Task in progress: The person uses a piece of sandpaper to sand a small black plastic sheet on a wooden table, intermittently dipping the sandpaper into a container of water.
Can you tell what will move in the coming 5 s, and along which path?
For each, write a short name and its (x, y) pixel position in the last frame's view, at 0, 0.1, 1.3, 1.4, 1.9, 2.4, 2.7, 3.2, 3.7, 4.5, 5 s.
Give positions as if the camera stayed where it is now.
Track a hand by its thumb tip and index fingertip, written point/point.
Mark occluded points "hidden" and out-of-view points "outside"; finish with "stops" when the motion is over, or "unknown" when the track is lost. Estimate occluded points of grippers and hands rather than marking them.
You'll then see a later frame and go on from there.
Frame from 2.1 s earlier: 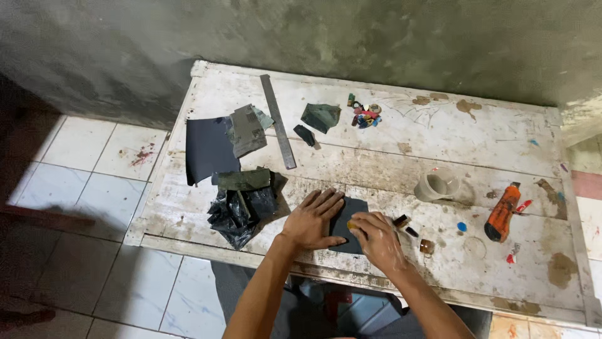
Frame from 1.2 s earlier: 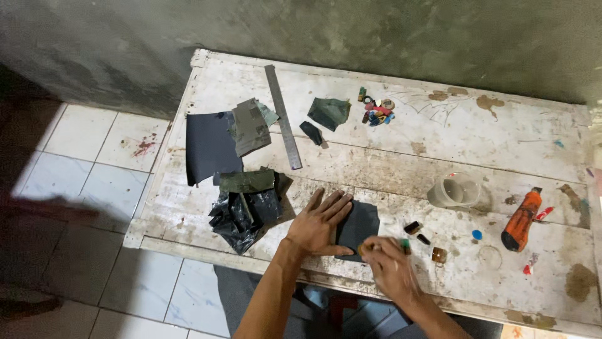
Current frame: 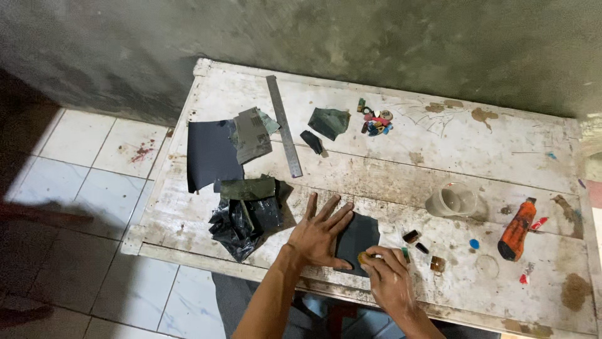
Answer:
small amber-yellow stone: (363, 257) (362, 250) (362, 256) (362, 246) (360, 253) (362, 259) (366, 231) (362, 229) (364, 228) (362, 261) (362, 244)
right hand: (366, 263)/(363, 260) (364, 254)/(363, 254) (364, 260)/(364, 256) (367, 250)/(363, 248) (365, 256)/(362, 253) (365, 263)/(365, 263) (367, 235)/(366, 234) (366, 231)/(364, 232) (368, 231)/(364, 228) (363, 269)/(362, 263) (371, 246)/(364, 249)

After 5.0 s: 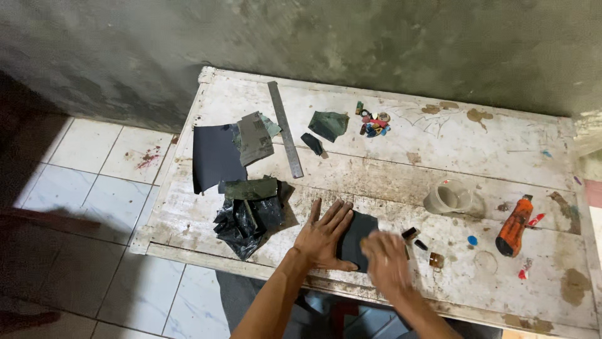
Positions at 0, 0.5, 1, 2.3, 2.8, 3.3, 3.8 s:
small amber-yellow stone: (363, 243) (367, 226) (358, 227) (347, 238) (350, 229) (351, 223) (353, 220)
left hand: (356, 270)/(354, 210) (358, 268)/(353, 213) (354, 271)/(350, 210) (346, 276)/(344, 214) stops
right hand: (371, 245)/(365, 248) (364, 229)/(368, 230) (358, 230)/(359, 232) (350, 240)/(352, 240) (355, 227)/(353, 229) (352, 226)/(352, 224) (353, 225)/(354, 223)

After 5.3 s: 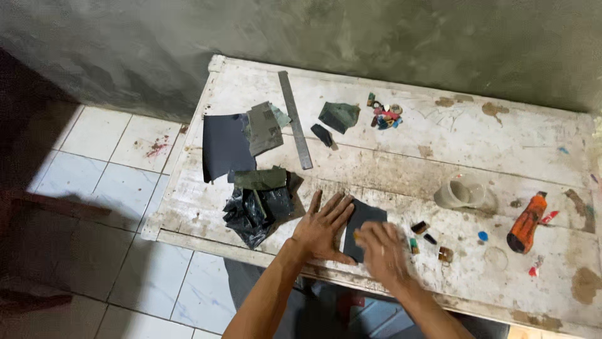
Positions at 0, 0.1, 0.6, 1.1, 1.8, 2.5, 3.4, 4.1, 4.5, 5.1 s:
small amber-yellow stone: (357, 234) (361, 216) (357, 232) (357, 246) (357, 234) (362, 219) (361, 246) (359, 245) (360, 236) (369, 231)
right hand: (364, 238)/(359, 233) (362, 218)/(363, 216) (358, 234)/(356, 230) (358, 247)/(357, 243) (361, 234)/(360, 235) (361, 222)/(362, 221) (362, 250)/(362, 246) (363, 247)/(361, 245) (364, 239)/(361, 237) (378, 210)/(372, 197)

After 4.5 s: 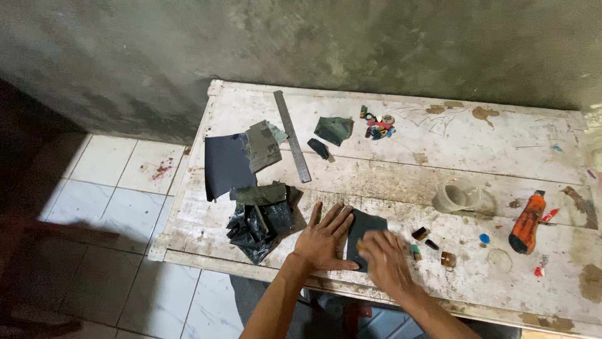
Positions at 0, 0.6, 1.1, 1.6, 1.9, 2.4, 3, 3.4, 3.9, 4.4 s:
small amber-yellow stone: (360, 245) (369, 240) (377, 235) (364, 244) (356, 227) (358, 224) (359, 239) (363, 262) (361, 251) (360, 230)
right hand: (365, 248)/(361, 246) (376, 218)/(370, 206) (383, 237)/(376, 226) (370, 254)/(365, 242) (359, 231)/(358, 227) (360, 228)/(358, 226) (363, 242)/(359, 245) (367, 267)/(365, 266) (362, 252)/(364, 254) (360, 231)/(361, 237)

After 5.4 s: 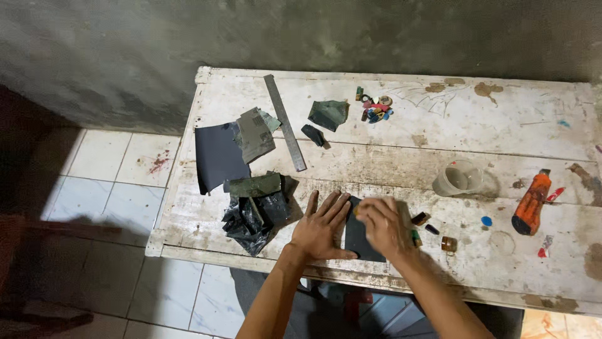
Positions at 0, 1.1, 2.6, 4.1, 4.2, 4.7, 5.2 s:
small amber-yellow stone: (357, 211) (359, 237) (360, 213) (363, 247) (361, 238) (362, 248) (360, 224)
right hand: (361, 213)/(360, 216) (358, 241)/(363, 243) (363, 216)/(364, 221) (368, 249)/(368, 255) (362, 241)/(361, 240) (359, 250)/(365, 256) (358, 226)/(364, 232)

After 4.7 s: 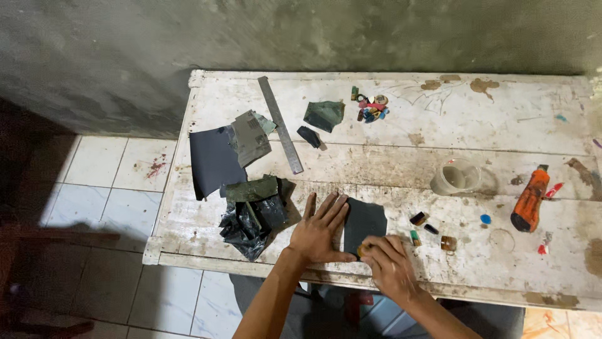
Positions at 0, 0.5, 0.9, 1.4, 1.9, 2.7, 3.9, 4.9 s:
small amber-yellow stone: (360, 250) (357, 226) (358, 223) (362, 244) (363, 247) (362, 250) (367, 246) (357, 204)
right hand: (357, 253)/(364, 258) (356, 228)/(362, 233) (365, 225)/(360, 230) (366, 246)/(365, 249) (368, 250)/(365, 255) (368, 253)/(364, 257) (370, 253)/(369, 253) (360, 205)/(359, 207)

